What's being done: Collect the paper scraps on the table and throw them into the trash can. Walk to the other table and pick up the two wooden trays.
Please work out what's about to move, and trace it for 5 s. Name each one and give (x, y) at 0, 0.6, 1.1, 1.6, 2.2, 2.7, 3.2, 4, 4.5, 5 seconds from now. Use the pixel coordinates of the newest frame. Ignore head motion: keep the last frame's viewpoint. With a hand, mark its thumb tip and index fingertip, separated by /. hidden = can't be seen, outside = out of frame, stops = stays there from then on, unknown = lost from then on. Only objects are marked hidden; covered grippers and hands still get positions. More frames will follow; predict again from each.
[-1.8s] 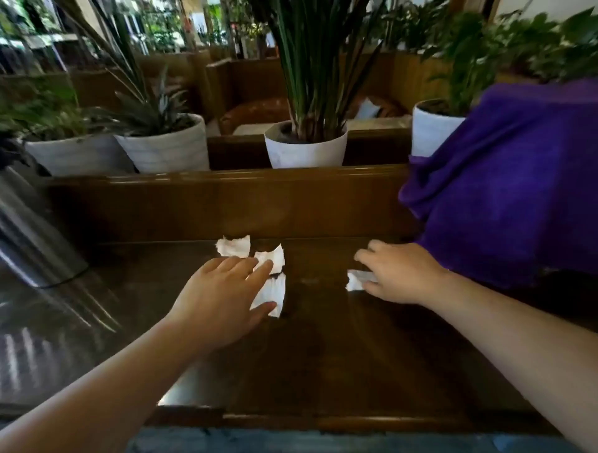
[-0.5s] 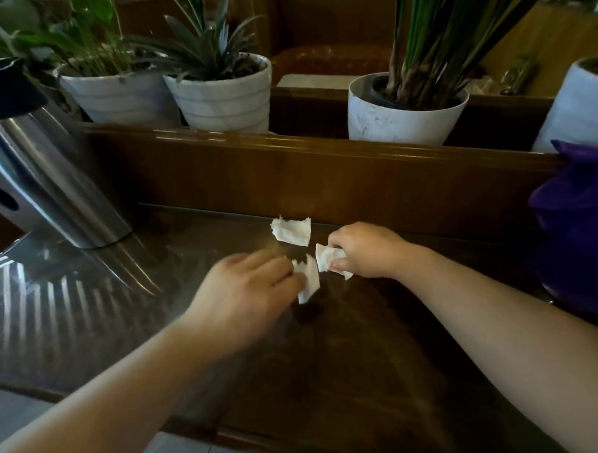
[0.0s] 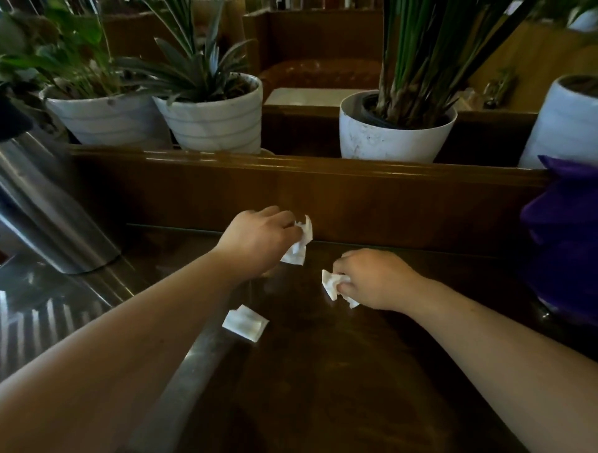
white paper scrap: (298, 243) (288, 255) (256, 304) (305, 323) outside outside outside hidden hidden hidden
white paper scrap: (335, 286) (331, 279) (297, 294) (332, 350) outside outside outside hidden hidden hidden
left hand: (270, 247)/(293, 237) (277, 258)/(284, 251) (248, 326)/(256, 306) (292, 341)/(297, 328) outside outside outside outside outside unknown
right hand: (337, 281)/(344, 284) (333, 274)/(337, 276) (303, 285)/(306, 284) (341, 334)/(345, 331) outside outside outside outside outside unknown

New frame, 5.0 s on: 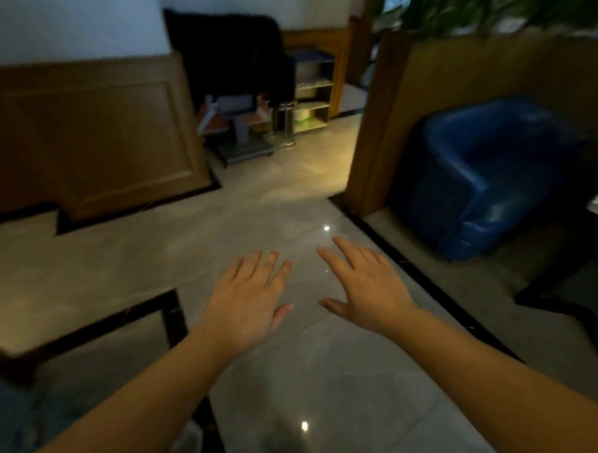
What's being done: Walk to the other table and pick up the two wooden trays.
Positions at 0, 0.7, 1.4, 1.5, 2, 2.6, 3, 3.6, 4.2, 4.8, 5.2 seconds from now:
left hand: (292, 305)/(286, 261) outside outside outside outside outside outside outside outside outside outside
right hand: (319, 302)/(322, 246) outside outside outside outside outside outside outside outside outside outside

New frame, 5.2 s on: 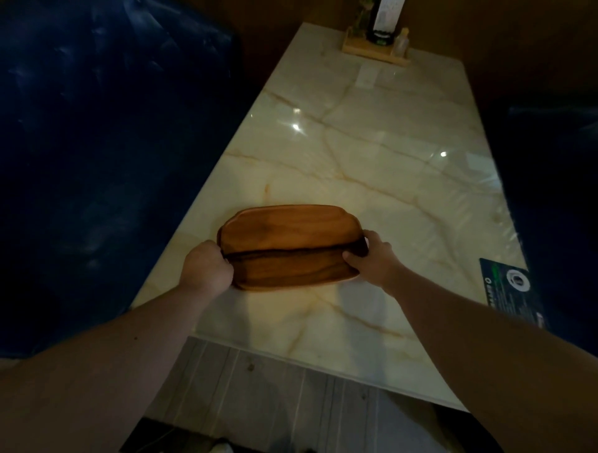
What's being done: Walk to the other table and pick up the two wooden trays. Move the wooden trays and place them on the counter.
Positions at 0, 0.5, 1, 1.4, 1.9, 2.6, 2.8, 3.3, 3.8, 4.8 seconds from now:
wooden tray with dark stripe: (292, 247) (288, 247) (296, 255) (329, 273) outside hidden hidden hidden hidden hidden
right hand: (345, 252)/(362, 231) (347, 235)/(353, 245) (375, 237)/(372, 245) (456, 272)/(433, 276) (219, 439)/(201, 424) unknown

